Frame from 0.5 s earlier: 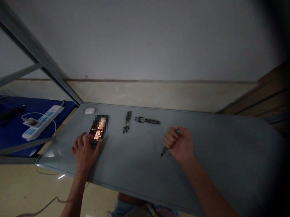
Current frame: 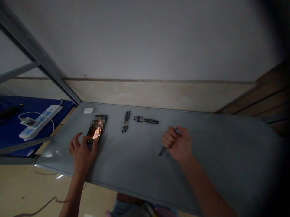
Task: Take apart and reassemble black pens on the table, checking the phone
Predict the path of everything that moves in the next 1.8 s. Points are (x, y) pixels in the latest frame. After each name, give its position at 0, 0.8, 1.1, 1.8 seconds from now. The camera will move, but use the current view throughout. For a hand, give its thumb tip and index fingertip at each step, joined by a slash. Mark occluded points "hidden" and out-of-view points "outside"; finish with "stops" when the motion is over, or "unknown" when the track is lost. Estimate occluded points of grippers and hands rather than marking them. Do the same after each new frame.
left hand: (96, 140)/(91, 138) (97, 140)/(92, 135) (99, 139)/(94, 132) (101, 140)/(89, 131)

